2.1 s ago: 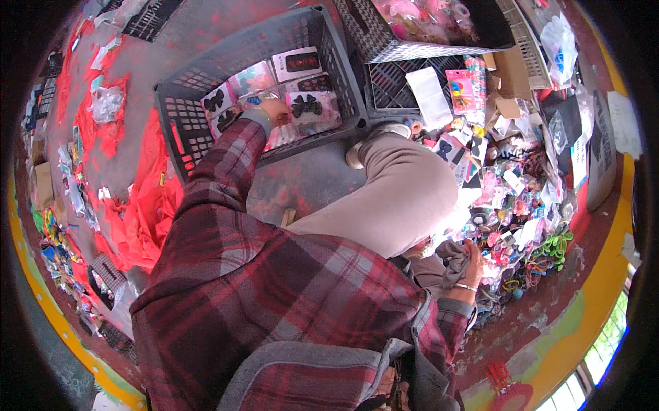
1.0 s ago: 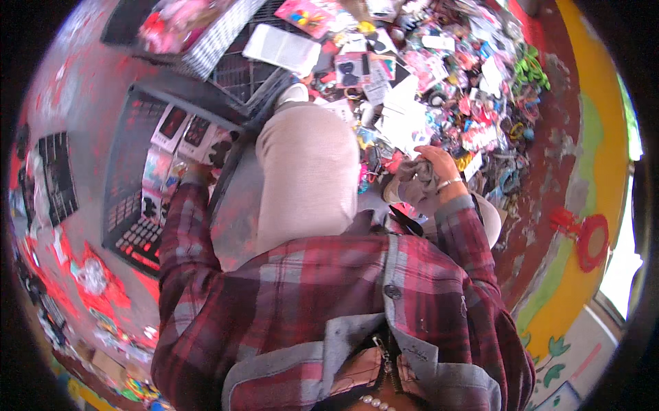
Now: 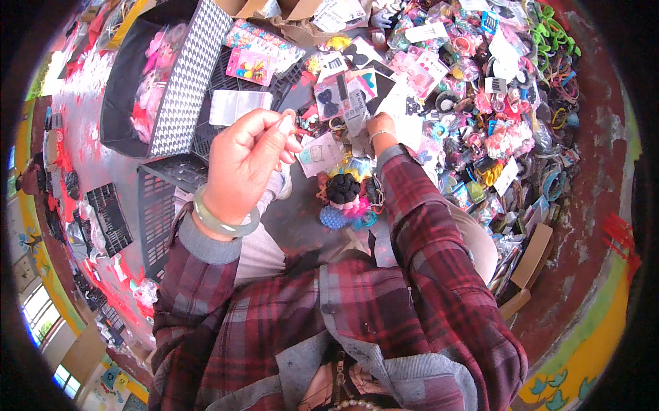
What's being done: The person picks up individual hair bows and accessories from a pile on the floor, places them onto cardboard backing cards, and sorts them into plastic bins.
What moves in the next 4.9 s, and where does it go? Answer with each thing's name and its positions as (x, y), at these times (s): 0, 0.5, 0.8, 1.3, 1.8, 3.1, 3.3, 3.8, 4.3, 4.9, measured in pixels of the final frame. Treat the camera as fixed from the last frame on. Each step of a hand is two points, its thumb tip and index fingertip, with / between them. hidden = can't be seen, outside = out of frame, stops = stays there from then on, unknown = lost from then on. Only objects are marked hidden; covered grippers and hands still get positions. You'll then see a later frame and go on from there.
gray wiping cloth: (364, 144) (360, 144) (356, 143) (337, 143) (387, 141) (367, 138) (417, 147) (404, 172) (392, 196) (335, 135)
packaged black bow card: (356, 111) (335, 154) (311, 179) (346, 174) (360, 323) (328, 208) (328, 172) (333, 172) (326, 194) (303, 140)
left hand: (282, 121)/(293, 129) (337, 101)/(342, 83) (284, 97)/(318, 78) (273, 106)/(352, 92) (358, 152)/(408, 133) (273, 98)/(347, 67) (252, 88)/(318, 61) (255, 80)/(317, 66) (309, 99)/(347, 85) (295, 94)/(355, 79)
right hand: (365, 120)/(374, 118) (364, 130)/(369, 124) (336, 228)/(339, 213) (333, 201)/(328, 154) (396, 128)/(409, 92) (377, 130)/(390, 91) (432, 119)/(423, 96) (379, 148)/(390, 137) (385, 139)/(381, 127) (348, 182)/(345, 146)

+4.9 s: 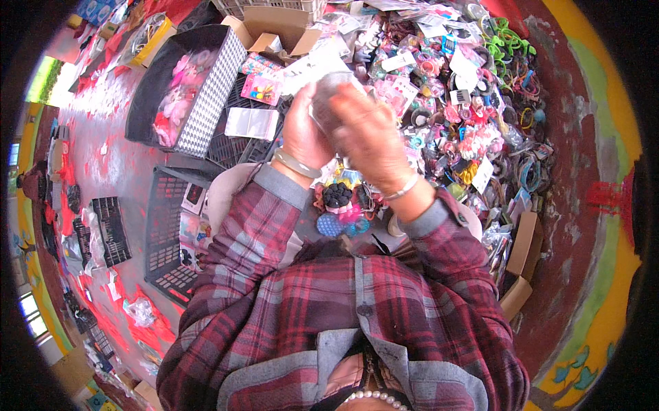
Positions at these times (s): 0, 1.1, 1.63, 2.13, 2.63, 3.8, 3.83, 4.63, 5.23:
gray wiping cloth: (329, 100) (350, 108) (400, 101) (342, 112) (373, 143) (386, 153) (388, 153) hidden hidden
packaged black bow card: (317, 77) (328, 95) (331, 101) (319, 101) (316, 92) (333, 90) (337, 89) (212, 124) (220, 215)
left hand: (305, 82)/(340, 76) (354, 125)/(362, 95) (334, 113)/(345, 97) (306, 90)/(332, 78) (287, 79)/(319, 65) (303, 81)/(334, 73) (305, 83)/(335, 75) (180, 163)/(183, 150) (214, 232)/(214, 229)
right hand: (339, 133)/(336, 103) (368, 102)/(366, 81) (414, 80)/(407, 76) (347, 113)/(348, 90) (369, 110)/(356, 106) (368, 117)/(365, 118) (374, 116)/(371, 114) (376, 141)/(370, 114) (371, 169)/(365, 155)

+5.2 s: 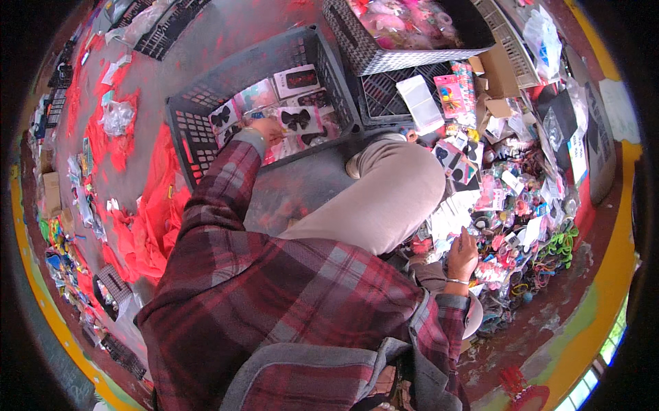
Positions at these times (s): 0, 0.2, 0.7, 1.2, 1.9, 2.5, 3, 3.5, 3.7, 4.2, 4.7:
packaged black bow card: (299, 120) (310, 127) (317, 131) (313, 131) hidden hidden hidden hidden hidden hidden hidden
packaged navy bow card: (444, 156) (444, 156) (444, 156) (444, 156) (444, 156) (444, 156) (444, 156) (446, 151) (447, 151) (447, 191) (483, 205)
left hand: (279, 127)/(281, 125) (292, 132)/(294, 130) (296, 145)/(295, 145) (285, 135)/(280, 133) (488, 159)/(479, 154) (427, 174)/(434, 150) (430, 164)/(442, 152) (428, 169)/(443, 153) (428, 165)/(443, 152) (428, 192)/(441, 187) (476, 189)/(482, 189)
right hand: (459, 239)/(464, 227) (453, 241)/(455, 232) (446, 242)/(448, 234) (441, 243)/(443, 237) (436, 278)/(438, 269) (461, 289)/(466, 272) (465, 285)/(469, 267) (464, 285)/(468, 268) (465, 285)/(468, 268) (456, 283)/(461, 271) (517, 287)/(518, 277)

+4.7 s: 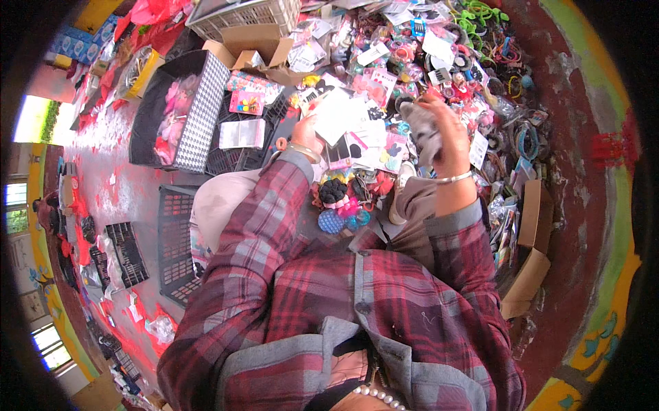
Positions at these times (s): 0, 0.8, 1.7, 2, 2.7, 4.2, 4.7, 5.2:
gray wiping cloth: (421, 128) (318, 84) (362, 76) (286, 107) (369, 75) (353, 115) (353, 80) (314, 108)
packaged navy bow card: (333, 115) (308, 99) (310, 101) (316, 83) (288, 95) (305, 67) (291, 88) (297, 74)
left hand: (320, 115)/(329, 106) (285, 84)/(315, 70) (291, 90)/(322, 75) (268, 98)/(303, 82) (264, 102)/(297, 62) (254, 74)/(272, 64) (266, 78)/(284, 68) (286, 80)/(320, 68)
right hand: (432, 107)/(426, 99) (319, 100)/(318, 68) (364, 57)/(368, 48) (291, 124)/(279, 99) (374, 52)/(373, 46) (341, 76)/(327, 75) (362, 63)/(353, 43) (314, 94)/(309, 67)

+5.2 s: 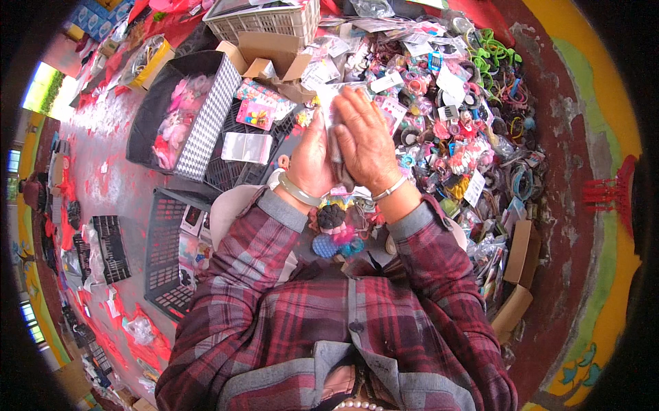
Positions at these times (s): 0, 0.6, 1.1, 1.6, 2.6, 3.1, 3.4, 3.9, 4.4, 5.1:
gray wiping cloth: (338, 144) (342, 152) (395, 118) (325, 146) (344, 130) (350, 168) (380, 187) (338, 207) (382, 198) (373, 217)
packaged navy bow card: (329, 108) (327, 120) (325, 129) (325, 123) (307, 121) (315, 113) (336, 134) (220, 185) (195, 234) (233, 214)
left hand: (314, 110)/(347, 101) (340, 127)/(355, 110) (307, 113)/(321, 94) (304, 105)/(334, 101) (271, 97)/(303, 85) (270, 97)/(307, 82) (267, 118)/(278, 107) (182, 216)/(186, 207) (192, 251)/(192, 250) (234, 237)/(235, 237)
right hand: (340, 129)/(340, 100) (350, 123)/(345, 102) (405, 95)/(405, 85) (323, 138)/(322, 109) (352, 126)/(345, 110) (349, 140)/(341, 156) (376, 149)/(367, 155) (330, 176)/(320, 170) (374, 169)/(370, 175) (359, 183)/(357, 188)

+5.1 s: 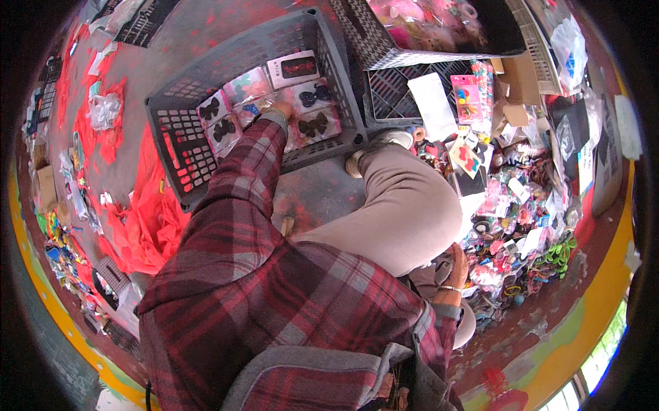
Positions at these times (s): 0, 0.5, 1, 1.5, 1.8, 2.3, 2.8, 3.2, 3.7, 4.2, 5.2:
gray wiping cloth: (438, 272) (444, 279) (494, 297) (496, 324) (497, 315) (490, 306) (511, 314) (519, 312) (510, 295) (518, 289) (493, 325)
white printed accessory packet: (412, 182) (412, 182) (412, 182) (412, 182) (412, 182) (414, 191) (510, 319) (532, 307) (516, 309) (502, 301) (498, 318)
left hand: (292, 115)/(290, 115) (293, 90)/(282, 92) (504, 193)/(505, 184) (389, 181)/(400, 161) (388, 178)/(408, 158) (390, 204)/(395, 185) (494, 314)/(501, 295) (537, 272)/(529, 288) (530, 287)/(529, 280) (527, 268)/(531, 272) (517, 292)/(522, 279)
right hand: (459, 246)/(451, 242) (468, 259)/(461, 251) (516, 293)/(515, 282) (516, 318)/(516, 306) (516, 307)/(514, 295) (514, 297)/(512, 288) (524, 321)/(533, 308) (504, 313)/(521, 313) (526, 290)/(541, 286) (513, 289)/(533, 286) (514, 309)/(517, 296)

